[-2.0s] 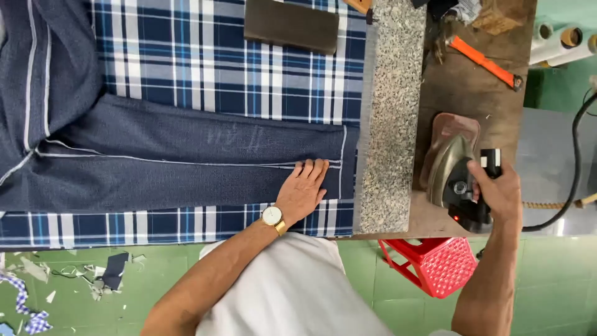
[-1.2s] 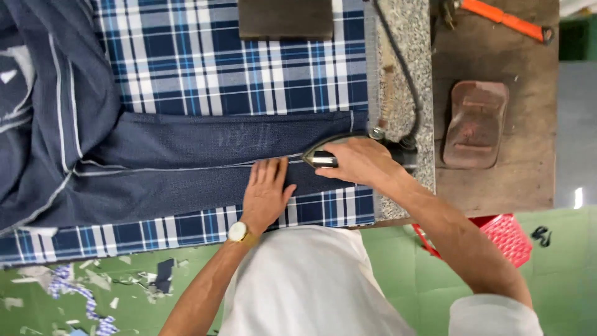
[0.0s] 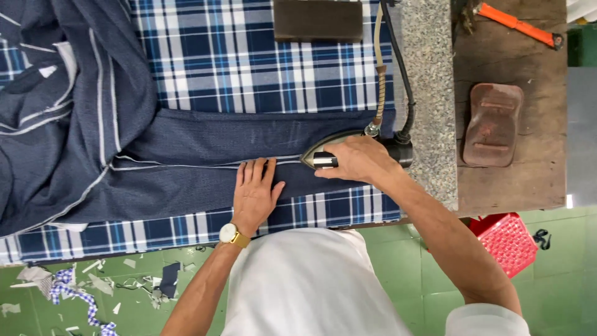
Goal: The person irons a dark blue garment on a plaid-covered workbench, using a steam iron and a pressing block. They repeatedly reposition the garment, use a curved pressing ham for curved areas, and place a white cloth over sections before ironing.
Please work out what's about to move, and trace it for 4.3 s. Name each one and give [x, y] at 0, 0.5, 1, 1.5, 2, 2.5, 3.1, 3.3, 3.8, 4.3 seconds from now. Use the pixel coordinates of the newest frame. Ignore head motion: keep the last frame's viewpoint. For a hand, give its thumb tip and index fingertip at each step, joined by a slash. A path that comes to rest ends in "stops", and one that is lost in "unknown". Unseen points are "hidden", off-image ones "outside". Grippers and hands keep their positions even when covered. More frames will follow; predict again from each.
steam iron with black handle: [353, 154] [297, 157] [289, 160] [328, 153] [253, 159] [202, 162] [276, 161] [322, 159] [344, 158] [346, 159]
dark rectangular pressing block: [318, 21] [318, 21] [318, 21] [318, 21] [318, 21] [318, 21] [318, 21] [318, 21] [318, 21] [278, 71]
left hand: [284, 182]/[274, 159] [245, 187]/[224, 138] [221, 185]/[204, 143] [220, 185]/[204, 145] [218, 187]/[203, 142] [160, 182]/[142, 166] [196, 180]/[183, 161] [223, 164]/[210, 142] [306, 59]/[297, 8] [276, 104]/[259, 62]
right hand: [317, 174]/[332, 160] [255, 181]/[272, 168] [247, 181]/[259, 172] [299, 172]/[315, 168] [217, 181]/[226, 163] [160, 187]/[177, 174] [237, 182]/[257, 176] [286, 176]/[306, 173] [302, 176]/[312, 165] [305, 174]/[314, 165]

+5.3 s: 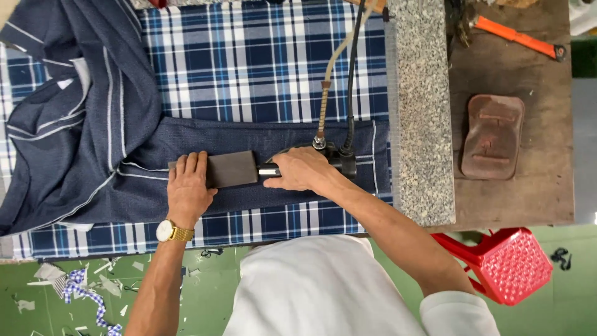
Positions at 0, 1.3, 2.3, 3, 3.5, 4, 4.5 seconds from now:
steam iron with black handle: [308, 166] [422, 206] [211, 178] [200, 181] [200, 181] [206, 176] [163, 173]
dark rectangular pressing block: [216, 171] [309, 91] [290, 71] stops
dark blue trousers: [145, 168] [145, 168] [145, 168] [76, 168] [120, 162] [73, 163] [73, 163]
left hand: [215, 192]/[204, 153] [298, 109]/[298, 81] [156, 186]/[146, 169] [156, 183]/[140, 167] [157, 184]/[138, 169] [156, 183]/[133, 166] [137, 182]/[126, 166]
right hand: [266, 184]/[283, 175] [390, 194]/[412, 199] [158, 198]/[197, 179] [3, 126]/[14, 105] [141, 124]/[130, 114] [176, 193]/[183, 169] [117, 187]/[132, 168]

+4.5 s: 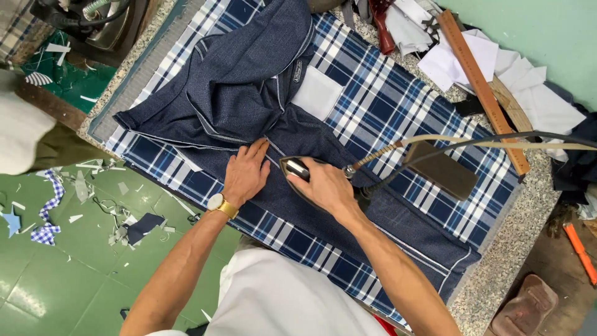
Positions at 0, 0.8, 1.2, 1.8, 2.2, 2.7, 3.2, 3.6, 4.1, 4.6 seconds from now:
steam iron with black handle: [322, 185] [304, 156] [302, 157] [299, 158] [301, 157] [305, 158] [344, 201] [390, 234] [384, 226] [386, 231]
dark rectangular pressing block: [440, 170] [440, 170] [440, 170] [427, 186] [331, 250] [215, 213] [279, 145] [301, 172] stops
left hand: [269, 162]/[269, 143] [338, 230]/[342, 225] [427, 197]/[438, 162] [413, 205]/[418, 174] [324, 275]/[323, 241] [214, 241]/[234, 227] [270, 174]/[269, 128] [283, 180]/[307, 153] [281, 179]/[307, 150] [280, 179]/[303, 149]
right hand: [291, 176]/[300, 163] [263, 152]/[277, 141] [259, 148]/[274, 143] [258, 149]/[275, 141] [262, 147]/[279, 138] [266, 148]/[281, 141] [304, 193]/[318, 198] [361, 225]/[370, 230] [351, 218]/[358, 218] [361, 225]/[366, 222]

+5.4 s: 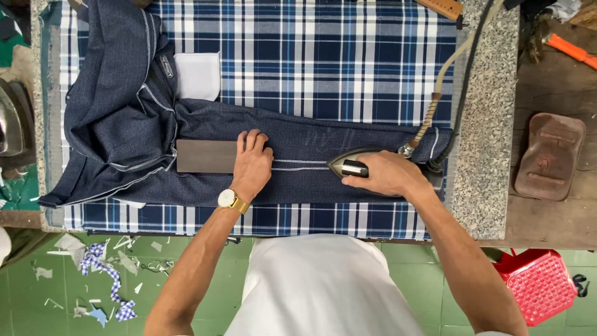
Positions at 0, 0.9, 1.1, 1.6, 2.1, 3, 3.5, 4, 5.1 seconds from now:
steam iron with black handle: [382, 170] [317, 166] [344, 170] [461, 182] [555, 193] [581, 151] [552, 156] [558, 155] [558, 155]
dark rectangular pressing block: [216, 156] [221, 157] [222, 156] [292, 169] [399, 163] [422, 96] [403, 60] stops
dark blue trousers: [175, 145] [175, 145] [175, 145] [175, 145] [175, 145] [175, 145] [175, 145] [191, 145] [258, 67]
left hand: [271, 157]/[268, 155] [215, 177]/[212, 138] [214, 176]/[213, 138] [283, 188]/[284, 151] [381, 180]/[394, 146] [399, 119]/[413, 77] [318, 161]/[313, 153] [172, 172]/[163, 166] [174, 34]/[205, 51]
right hand: [342, 182]/[359, 180] [268, 178]/[289, 176] [290, 180]/[310, 180] [406, 186]/[418, 189] [509, 178]/[530, 195] [581, 123]/[584, 154] [554, 139]/[556, 131] [396, 141]/[403, 117] outside

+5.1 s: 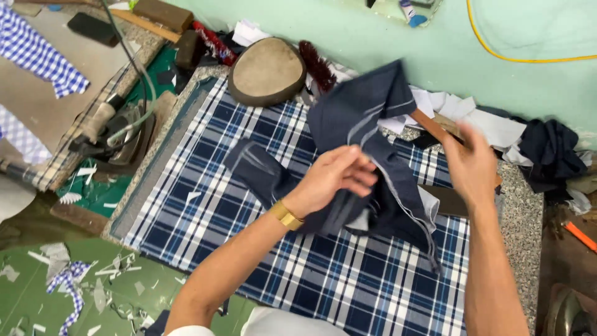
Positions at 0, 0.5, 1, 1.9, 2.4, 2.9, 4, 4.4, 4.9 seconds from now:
dark blue trousers: [359, 173] [359, 193] [354, 191] [370, 173] [365, 176] [363, 158] [308, 218] [319, 215] [232, 194]
tan oval pressing ham: [267, 72] [267, 74] [268, 74] [337, 246] [376, 272] [392, 243] stops
left hand: [352, 149]/[361, 163] [237, 89]/[238, 98] [257, 85]/[247, 89] [290, 237]/[293, 224] [348, 245]/[333, 244] [347, 207]/[338, 195] [348, 190]/[342, 190] [354, 193]/[351, 195] [229, 156]/[221, 153]
right hand: [451, 141]/[460, 126] outside [442, 234]/[459, 233] [464, 175]/[468, 202] [500, 170]/[477, 180] [473, 151]/[451, 157] [405, 283]/[391, 280] [410, 279]/[397, 278] [311, 269]/[302, 271]

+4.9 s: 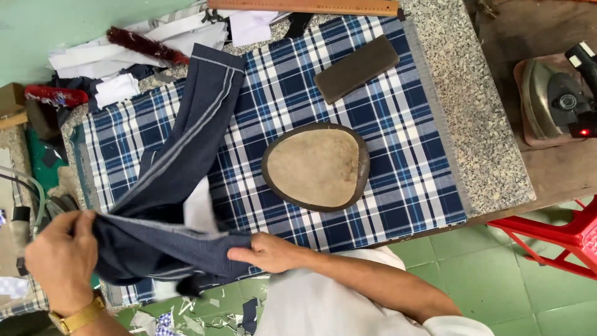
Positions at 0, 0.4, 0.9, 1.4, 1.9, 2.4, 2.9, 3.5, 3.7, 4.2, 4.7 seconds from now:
steam iron with black handle: [562, 98] [562, 98] [562, 98] [562, 98] [562, 98] [579, 102] [593, 127] [379, 188] [357, 180] [312, 151] [292, 136]
dark blue trousers: [159, 224] [247, 188] [241, 181] [234, 175] stops
left hand: [96, 209]/[88, 212] [247, 142]/[242, 147] [277, 142]/[271, 131] [301, 164]/[289, 138] [300, 165]/[290, 138] [301, 164]/[290, 138] [301, 165]/[290, 139] [300, 165]/[288, 139] [298, 164]/[286, 138] [259, 148]/[260, 128] [313, 96]/[316, 63]
right hand: [234, 250]/[240, 251] [326, 194]/[328, 212] [343, 187]/[339, 181] [307, 196]/[303, 170] [493, 118]/[505, 95] [574, 81]/[587, 66] [588, 99]/outside [349, 187]/[354, 162] [326, 182]/[330, 161] [277, 152]/[285, 136] [246, 140]/[255, 128]

